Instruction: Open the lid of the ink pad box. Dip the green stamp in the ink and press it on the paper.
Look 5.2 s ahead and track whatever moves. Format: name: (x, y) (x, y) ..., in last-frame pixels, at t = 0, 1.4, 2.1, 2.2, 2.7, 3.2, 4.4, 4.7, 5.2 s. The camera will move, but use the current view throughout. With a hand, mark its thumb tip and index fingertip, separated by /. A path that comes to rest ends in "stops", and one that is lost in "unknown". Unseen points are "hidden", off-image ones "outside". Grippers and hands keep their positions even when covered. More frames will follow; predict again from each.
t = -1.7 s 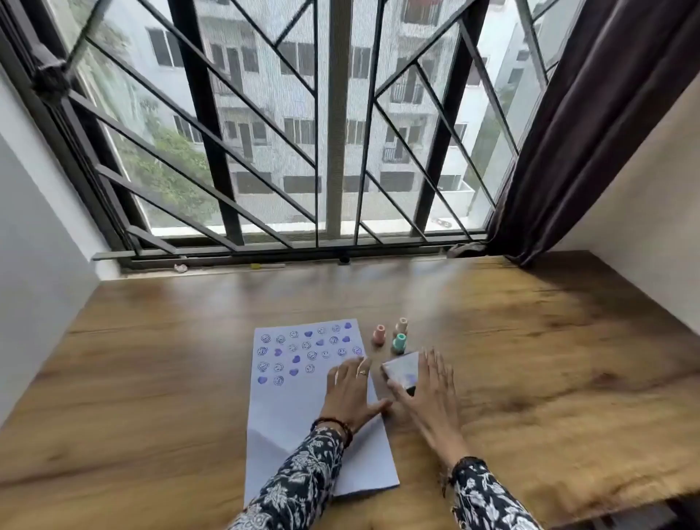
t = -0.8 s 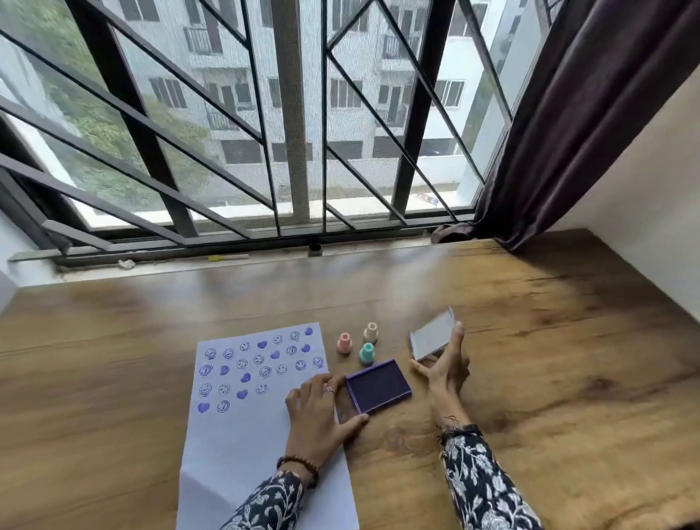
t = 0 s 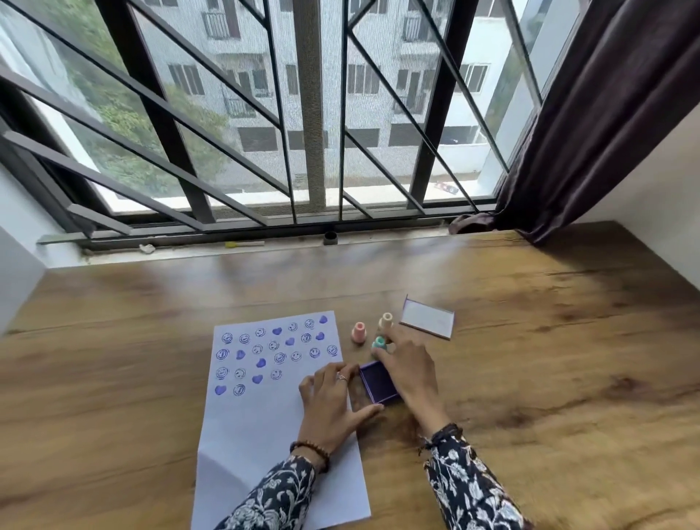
green stamp: (380, 344) (386, 383) (382, 382) (382, 381) (324, 392) (298, 376) (296, 390) (271, 416) (324, 426)
green stamp cap: hidden (360, 376) (363, 381) (363, 379) (236, 397) (225, 419) (229, 410) (267, 411) (313, 423)
left hand: (384, 402)/(359, 360) (358, 377)/(362, 368) (360, 385)/(363, 371) (360, 384)/(363, 371) (231, 409)/(234, 395) (217, 432)/(219, 414) (217, 415)/(221, 401) (252, 410)/(259, 403) (305, 427)/(313, 417)
right hand: (375, 345)/(377, 332) (384, 377)/(384, 367) (383, 379)/(380, 376) (382, 380)/(379, 378) (314, 399)/(317, 387) (291, 373)/(297, 372) (288, 385)/(285, 390) (261, 423)/(260, 410) (316, 433)/(314, 416)

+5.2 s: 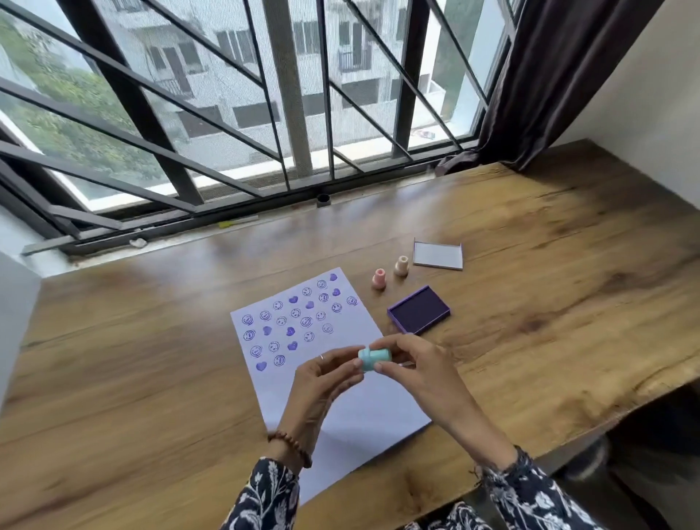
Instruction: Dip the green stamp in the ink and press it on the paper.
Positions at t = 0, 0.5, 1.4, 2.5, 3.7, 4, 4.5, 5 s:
green stamp: (377, 357) (413, 321) (413, 319) (345, 317) (339, 328) (349, 325) (384, 302) (404, 279)
green stamp cap: (364, 360) (371, 338) (354, 322) (278, 352) (302, 341) (336, 328) (375, 304) hidden
left hand: (360, 362)/(367, 352) (365, 340)/(370, 332) (358, 324)/(357, 312) (277, 358)/(276, 349) (296, 340)/(299, 334) (330, 327)/(336, 322) (375, 311)/(378, 297) (383, 293)/(368, 275)
right hand: (373, 364)/(368, 350) (415, 314)/(417, 314) (411, 323)/(415, 321) (343, 318)/(349, 315) (334, 330)/(328, 323) (344, 333)/(345, 321) (380, 302)/(380, 300) (404, 275)/(404, 264)

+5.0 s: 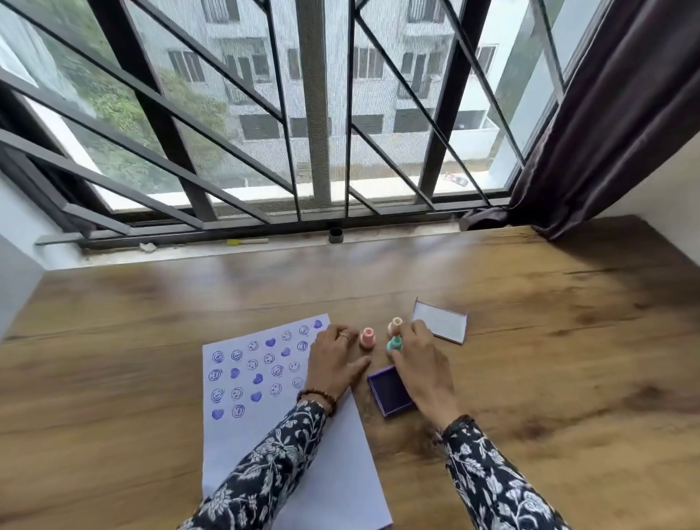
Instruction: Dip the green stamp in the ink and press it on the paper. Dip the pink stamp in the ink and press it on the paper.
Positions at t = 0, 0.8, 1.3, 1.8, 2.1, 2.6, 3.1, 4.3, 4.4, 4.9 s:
pink stamp: (367, 338) (373, 340) (404, 364) (400, 400) (389, 400) (389, 397) (393, 398) (331, 374) (331, 375) (335, 369)
pink stamp cap with yellow sticker: (366, 344) (362, 340) (357, 351) (364, 372) (364, 370) (363, 369) (343, 385) (254, 395) (254, 395) (251, 390)
left hand: (368, 355)/(357, 330) (363, 346)/(362, 340) (359, 361)/(359, 352) (365, 373)/(363, 374) (365, 371)/(360, 374) (368, 370)/(360, 371) (349, 385)/(340, 385) (255, 397)/(247, 388) (255, 397)/(246, 387) (254, 395)/(243, 391)
right hand: (393, 342)/(395, 329) (369, 335)/(360, 335) (410, 366)/(394, 360) (395, 397)/(397, 392) (386, 394)/(384, 392) (387, 384)/(387, 384) (386, 397)/(386, 397) (332, 367)/(330, 369) (332, 368)/(328, 372) (325, 375)/(329, 373)

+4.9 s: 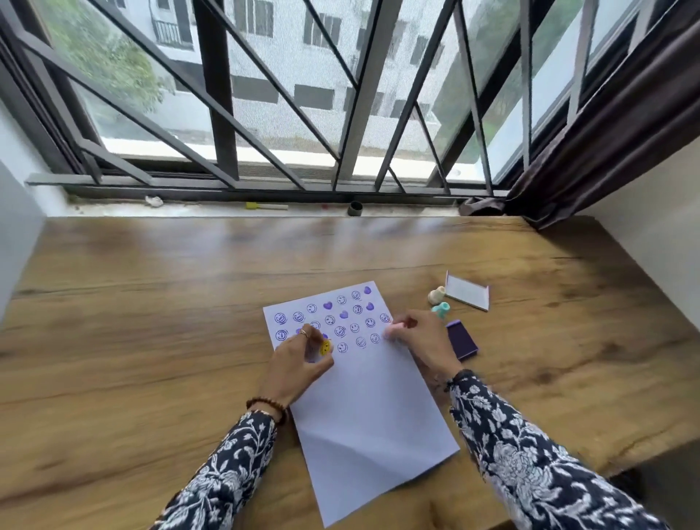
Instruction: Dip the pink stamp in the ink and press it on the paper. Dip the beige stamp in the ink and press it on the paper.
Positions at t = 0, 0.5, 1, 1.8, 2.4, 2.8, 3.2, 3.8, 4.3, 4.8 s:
pink stamp: (394, 330) (418, 355) (461, 349) (415, 301) stops
beige stamp: (436, 295) (436, 295) (436, 295) (439, 290) (456, 295) (462, 309) (456, 345) (436, 344) (429, 345) (437, 341)
pink stamp cap with yellow sticker: (326, 348) (403, 353) (439, 346) (412, 306) stops
beige stamp cap with orange sticker: (433, 299) (433, 299) (433, 299) (447, 296) (460, 292) (467, 309) (435, 325) (428, 354) (426, 358) (398, 354)
left hand: (335, 351)/(324, 348) (396, 355)/(401, 354) (436, 349)/(435, 348) (415, 310)/(407, 296) (474, 301)/(478, 284) (484, 314)/(485, 305) (445, 329)/(449, 329) (434, 358)/(434, 353) (435, 357)/(442, 331) (405, 360)/(404, 349)
right hand: (390, 334)/(391, 333) (417, 358)/(414, 347) (453, 351)/(451, 343) (447, 284)/(442, 278) (476, 291)/(474, 284) (485, 301)/(478, 302) (474, 337)/(473, 336) (449, 338)/(443, 338) (440, 334)/(440, 339) (443, 338)/(440, 338)

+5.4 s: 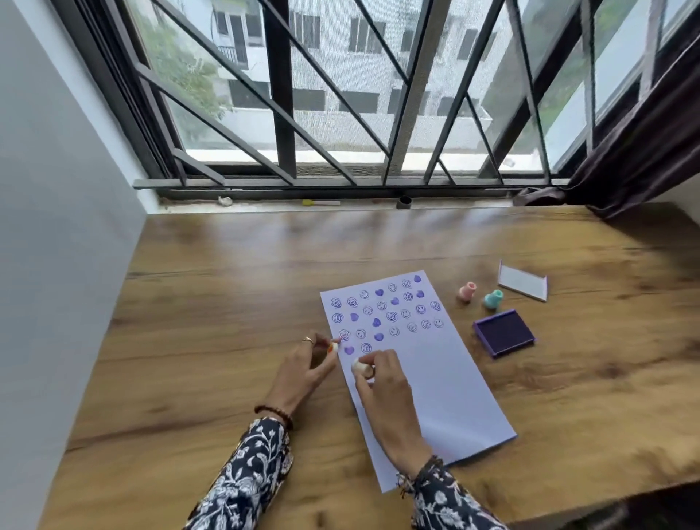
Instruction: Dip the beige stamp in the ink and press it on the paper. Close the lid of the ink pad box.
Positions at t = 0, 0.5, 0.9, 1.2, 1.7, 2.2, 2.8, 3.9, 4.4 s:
ink pad lid: (523, 282) (523, 282) (523, 282) (523, 282) (523, 282) (523, 282) (523, 282) (552, 284) (522, 339)
beige stamp: (363, 370) (360, 368) (359, 366) (384, 352) (430, 342) (480, 328) (466, 307) stops
beige stamp cap with orange sticker: (334, 348) (329, 350) (329, 350) (341, 349) (416, 342) (471, 330) hidden (465, 311) (465, 311)
left hand: (338, 352)/(333, 349) (338, 350)/(331, 347) (337, 350)/(331, 347) (340, 349)/(342, 344) (404, 346)/(420, 346) (468, 333)/(471, 327) (463, 308)/(452, 301) (498, 356)/(477, 312) (495, 353)/(473, 315)
right hand: (358, 363)/(361, 360) (357, 357)/(356, 358) (357, 365)/(359, 366) (376, 351)/(379, 348) (430, 349)/(440, 341) (487, 330)/(486, 321) (480, 299)/(477, 292) (580, 278)/(578, 278) (497, 355)/(496, 352)

